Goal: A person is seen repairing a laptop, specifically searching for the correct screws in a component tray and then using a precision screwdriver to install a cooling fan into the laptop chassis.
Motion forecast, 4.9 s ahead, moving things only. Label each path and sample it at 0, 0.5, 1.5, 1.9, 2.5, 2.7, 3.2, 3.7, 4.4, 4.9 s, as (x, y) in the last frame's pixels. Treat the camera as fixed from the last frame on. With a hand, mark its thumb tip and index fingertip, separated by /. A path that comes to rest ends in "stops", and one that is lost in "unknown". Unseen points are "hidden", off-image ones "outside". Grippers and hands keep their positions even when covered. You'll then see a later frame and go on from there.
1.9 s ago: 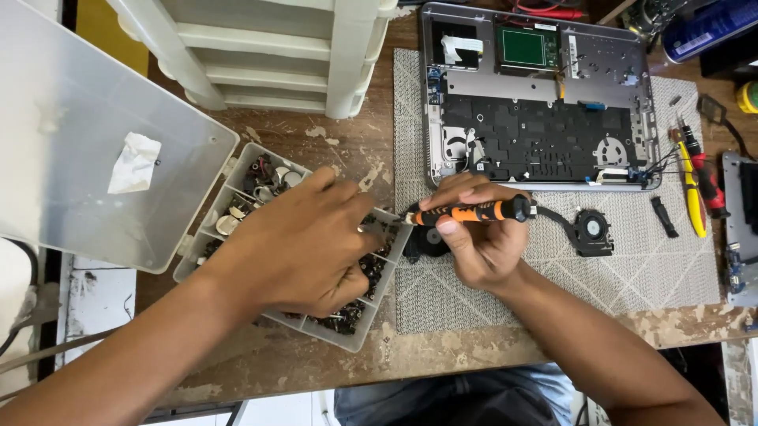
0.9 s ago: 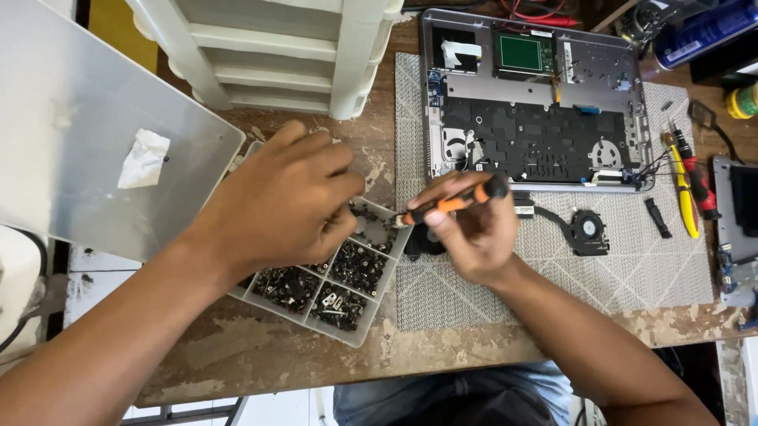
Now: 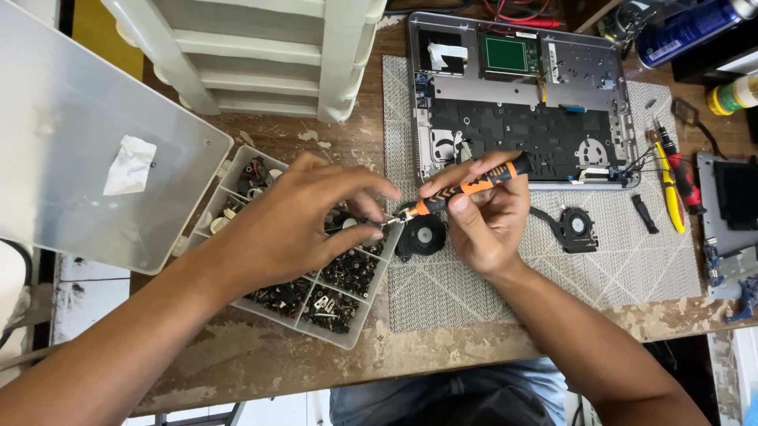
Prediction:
orange and black precision screwdriver: (464, 189) (468, 188) (477, 211) (475, 210) (476, 213) (475, 213) (474, 214) (475, 223) stops
left hand: (378, 242)/(402, 199) (368, 233)/(394, 198) (362, 258)/(352, 232) (367, 266)/(344, 241) (359, 267)/(334, 256) (360, 264)/(331, 251) (355, 259)/(339, 248) (358, 291)/(343, 292) (348, 281)/(302, 283) (359, 292)/(325, 279)
right hand: (453, 199)/(469, 174) (453, 195)/(472, 175) (457, 217)/(479, 199) (455, 216)/(476, 199) (454, 218)/(475, 201) (453, 220)/(471, 202) (455, 220)/(474, 203) (453, 229)/(472, 209) stops

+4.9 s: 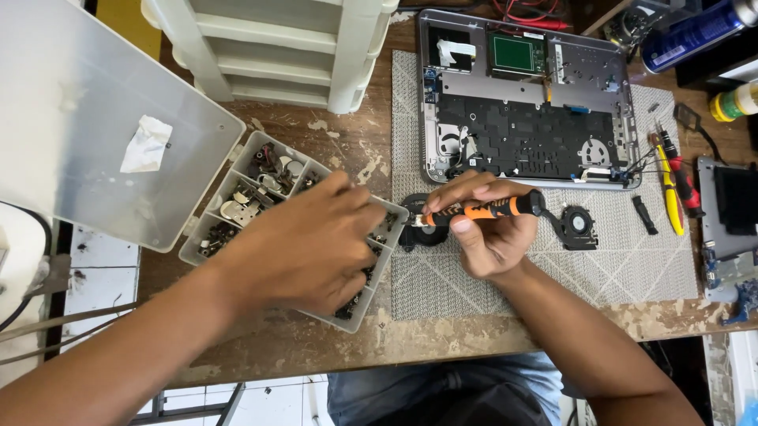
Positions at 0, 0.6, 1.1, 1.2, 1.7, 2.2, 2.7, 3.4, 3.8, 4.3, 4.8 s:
orange and black precision screwdriver: (478, 211) (475, 211) (476, 211) (477, 211) (477, 210) (478, 210) (493, 219) (615, 150) (600, 149) stops
left hand: (364, 277)/(330, 264) (366, 263)/(317, 262) (359, 267)/(318, 268) (367, 274)/(327, 274) (361, 258)/(310, 271) (364, 259)/(311, 276) (355, 228)/(356, 215) (472, 192)/(467, 161) (516, 153)/(550, 124) (525, 146)/(552, 145) (529, 146)/(556, 147)
right hand: (459, 216)/(476, 199) (456, 216)/(472, 199) (456, 216)/(472, 200) (456, 216)/(471, 198) (457, 216)/(474, 200) (457, 216)/(472, 202) (468, 224)/(489, 208) (594, 154)/(612, 143) (583, 155)/(603, 142) stops

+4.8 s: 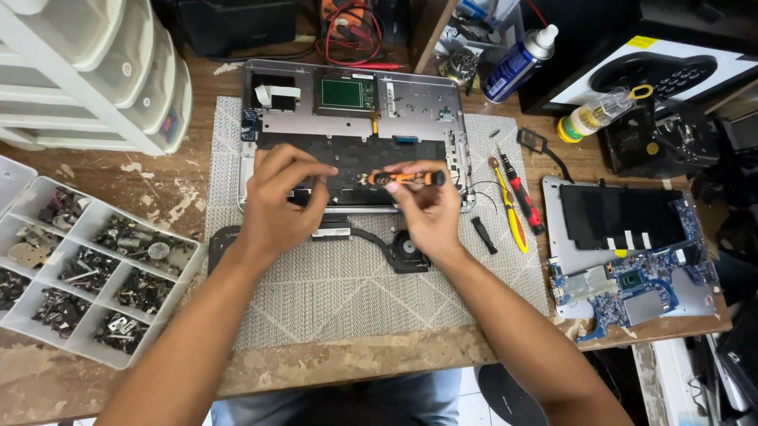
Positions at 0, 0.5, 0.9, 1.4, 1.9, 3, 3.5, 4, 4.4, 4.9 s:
orange and black precision screwdriver: (402, 179) (428, 179) (431, 180) (430, 181) (437, 180) (444, 180) (444, 182) (443, 185) (445, 184) (457, 178)
tiny screw: hidden (371, 200) (373, 206) (372, 209) (379, 207) (385, 202) (383, 203) (382, 205) (381, 205) (390, 205)
left hand: (317, 175)/(335, 175) (368, 214)/(373, 194) (367, 213)/(374, 203) (369, 212)/(371, 210) (373, 210)/(382, 207) (379, 211)/(384, 200) (379, 209)/(383, 201) (377, 208)/(382, 201) (385, 214)/(387, 193) (386, 217)/(390, 199)
right hand: (392, 181)/(405, 170) (434, 180)/(441, 166) (438, 180)/(444, 168) (434, 183)/(442, 169) (438, 182)/(447, 168) (439, 184)/(449, 170) (436, 187)/(448, 173) (431, 193)/(446, 178) (433, 191)/(445, 176) (454, 182)/(462, 166)

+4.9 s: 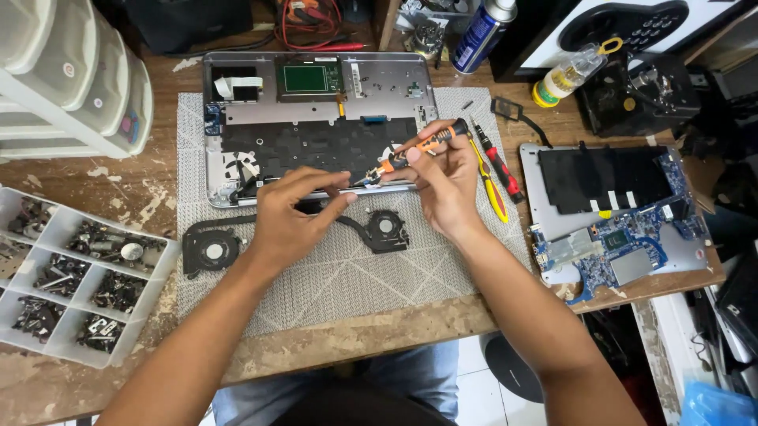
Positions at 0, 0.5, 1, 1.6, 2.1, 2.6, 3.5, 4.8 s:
orange and black precision screwdriver: (417, 149) (422, 164) (425, 175) (422, 177) (419, 177) (414, 178) (411, 183) (410, 187)
tiny screw: (353, 183) (385, 207) (398, 210) hidden hidden hidden hidden hidden
left hand: (351, 196)/(350, 177) (366, 232)/(370, 218) (388, 258)/(387, 228) (394, 253)/(396, 231) stops
right hand: (414, 153)/(422, 136) (411, 175)/(459, 123) (416, 186)/(444, 148) (416, 187)/(438, 151) (415, 189)/(439, 153) (413, 190)/(432, 155) (410, 196)/(422, 166) (393, 204)/(414, 169)

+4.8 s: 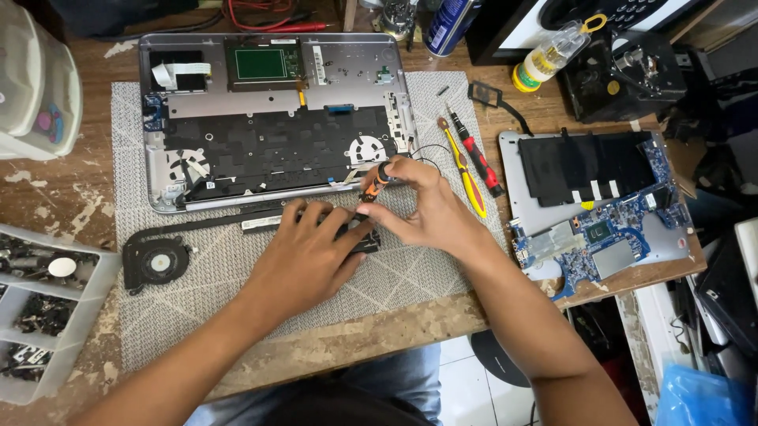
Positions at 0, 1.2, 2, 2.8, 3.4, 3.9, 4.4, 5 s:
right hand: (357, 204)/(376, 166) (366, 197)/(386, 161) (376, 199)/(393, 166) (363, 205)/(378, 171) (366, 206)/(382, 182) (372, 198)/(380, 168) (363, 194)/(384, 158) (366, 204)/(375, 176)

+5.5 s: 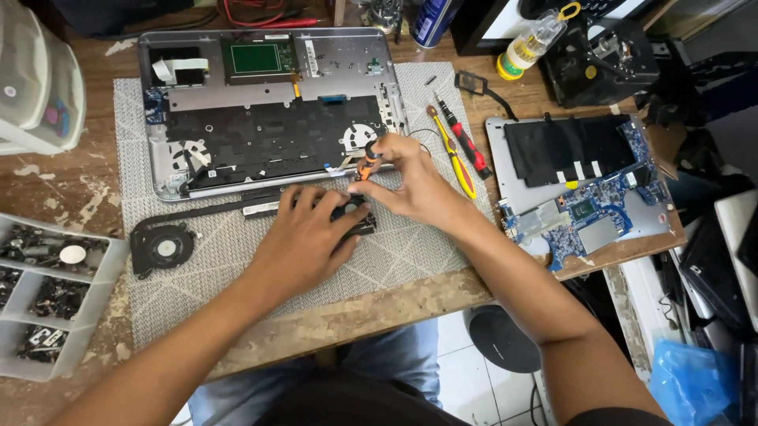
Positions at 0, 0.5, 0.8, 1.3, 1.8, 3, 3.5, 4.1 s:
orange and black precision screwdriver: (366, 169) (366, 168) (381, 153) (385, 148) (374, 146) (350, 151) (367, 139) (372, 143)
tiny screw: hidden hidden hidden hidden hidden hidden (288, 144) (303, 159)
left hand: (354, 240)/(360, 217) (355, 241)/(362, 216) (356, 241)/(360, 214) (329, 214)/(326, 206) (275, 170)/(264, 160) (268, 141)/(271, 139) (282, 151)/(287, 147) (294, 159)/(305, 154)
right hand: (361, 182)/(374, 149) (366, 180)/(379, 148) (366, 175)/(402, 129) (370, 169)/(410, 111) (370, 158)/(396, 129) (351, 156)/(364, 151) (370, 144)/(394, 126) (374, 149)/(398, 129)

